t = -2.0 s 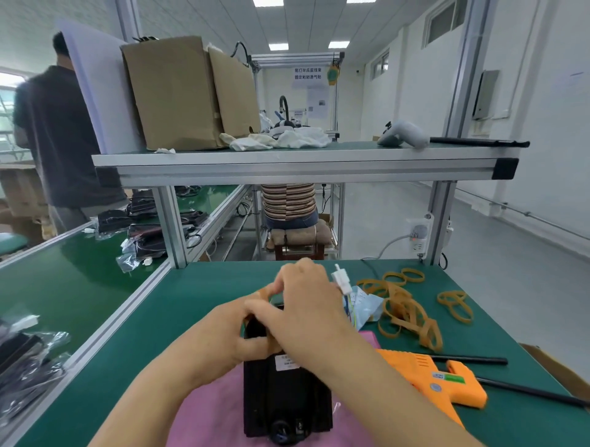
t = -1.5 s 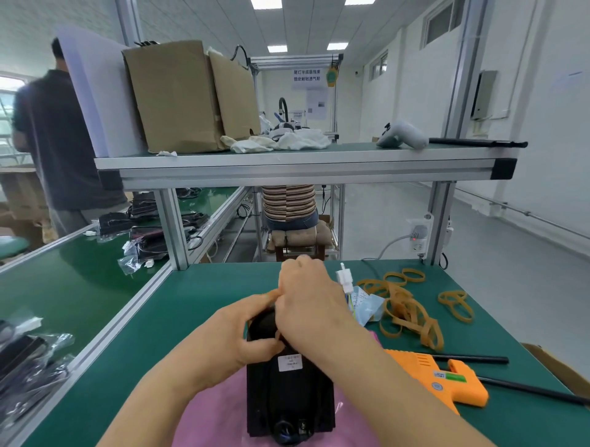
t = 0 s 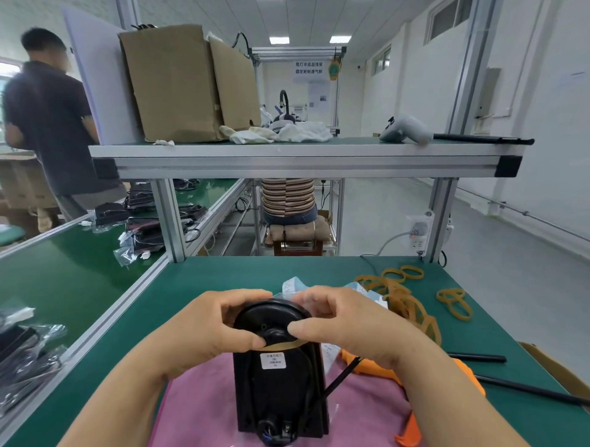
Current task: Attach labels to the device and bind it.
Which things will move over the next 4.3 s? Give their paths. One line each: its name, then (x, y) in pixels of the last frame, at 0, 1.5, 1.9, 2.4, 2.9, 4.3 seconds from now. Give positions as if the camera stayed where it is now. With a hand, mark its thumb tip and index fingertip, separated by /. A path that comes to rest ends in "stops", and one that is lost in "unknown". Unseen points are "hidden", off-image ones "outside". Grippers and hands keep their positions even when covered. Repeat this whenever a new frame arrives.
black and red tail light device: (278, 371) (266, 332) (267, 380) (262, 383) (256, 382) (264, 363)
tan rubber band: (279, 347) (272, 377) (264, 421) (258, 431) (256, 430) (265, 426)
tan rubber band: hidden hidden hidden hidden (293, 319) (187, 317)
left hand: (259, 350)/(276, 301) (252, 292)/(255, 320) (264, 345)/(267, 366) (255, 345)/(245, 375) (286, 319)/(275, 281) (202, 294)/(207, 299)
right hand: (289, 330)/(281, 306) (380, 315)/(375, 319) (387, 322)/(379, 321) (393, 322)/(384, 324) (301, 311)/(296, 310) (276, 314)/(278, 296)

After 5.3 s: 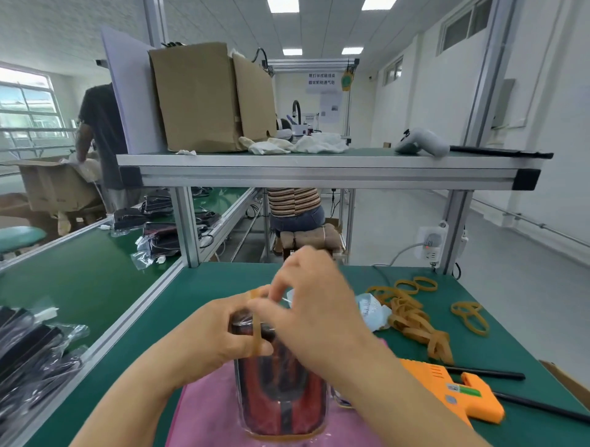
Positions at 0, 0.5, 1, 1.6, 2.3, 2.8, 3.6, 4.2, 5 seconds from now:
black and red tail light device: (280, 380) (281, 381) (282, 376) (280, 377) (274, 370) (297, 331) (287, 367) (305, 357) (289, 380)
tan rubber band: (284, 437) (282, 440) (284, 439) (285, 440) (287, 431) (288, 379) (289, 324) (293, 305) (289, 333)
tan rubber band: (256, 324) (278, 337) (310, 343) (296, 362) (280, 339) (282, 354) (285, 375) (294, 358) (283, 386)
left hand: (273, 353)/(286, 308) (274, 352)/(290, 291) (273, 346)/(279, 279) (268, 368)/(265, 297) (259, 328)/(261, 316) (291, 360)/(286, 324) (240, 369)/(249, 348) (263, 364)/(269, 354) (270, 351)/(271, 343)
right hand: (245, 299)/(271, 301) (285, 300)/(283, 282) (355, 311)/(329, 318) (331, 341)/(332, 363) (327, 360)/(302, 333) (315, 309)/(297, 334) (316, 372)/(299, 346) (311, 351)/(300, 342) (298, 359)/(301, 341)

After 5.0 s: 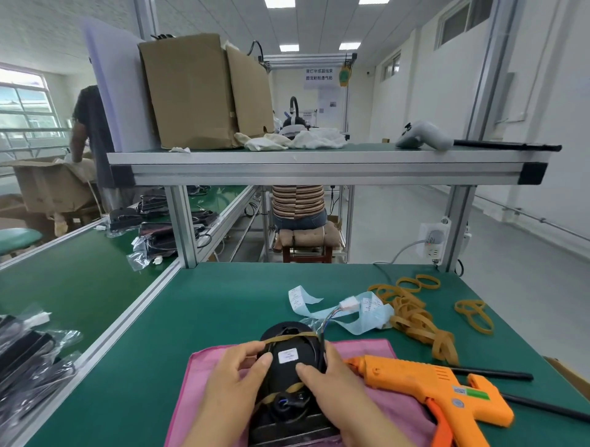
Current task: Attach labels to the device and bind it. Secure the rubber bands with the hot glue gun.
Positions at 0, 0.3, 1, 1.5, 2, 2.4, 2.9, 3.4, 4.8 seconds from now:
tan rubber band: (284, 392) (289, 387) (288, 391) (292, 383) (277, 402) stops
orange hot glue gun: (441, 387) (441, 387) (441, 387) (441, 387) (427, 380) (436, 386) (441, 390) (452, 386) hidden
left hand: (269, 355)/(271, 347) (258, 399)/(262, 394) (253, 384)/(266, 387) (252, 398)/(258, 407) (261, 392)/(255, 408) (258, 389)/(250, 411) (256, 390)/(251, 412) (256, 389)/(247, 412) (256, 384)/(246, 411)
right hand: (299, 364)/(301, 344) (310, 368)/(307, 349) (309, 371)/(307, 348) (307, 366)/(308, 344) (390, 375)/(417, 383) (408, 395)/(454, 381) (424, 409)/(464, 392) (456, 445)/outside unknown

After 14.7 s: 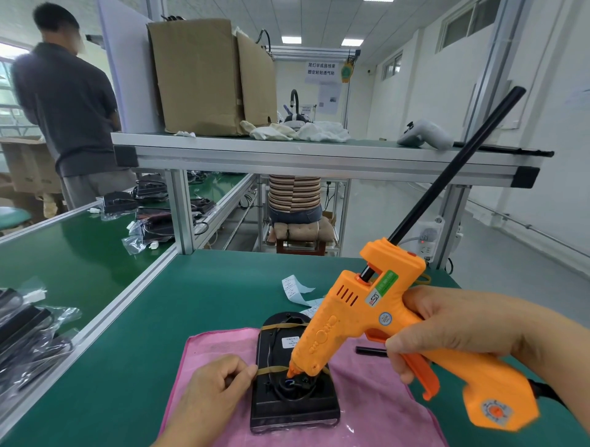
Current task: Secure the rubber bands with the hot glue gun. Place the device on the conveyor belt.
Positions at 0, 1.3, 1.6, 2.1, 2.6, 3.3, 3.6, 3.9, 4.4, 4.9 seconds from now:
black and red tail light device: (292, 373) (292, 373) (292, 373) (292, 373) (292, 373) (292, 373) (285, 368) (275, 348) (116, 288) outside
tan rubber band: (286, 325) (286, 325) (286, 325) (286, 325) (286, 325) (286, 325) (285, 325) (273, 304) (112, 238) outside
tan rubber band: (273, 370) (273, 370) (273, 370) (273, 370) (273, 370) (273, 370) (278, 370) (254, 351) (30, 294) outside
orange hot glue gun: (376, 304) hidden hidden hidden (457, 377) (457, 377) (457, 377) (457, 377) hidden hidden

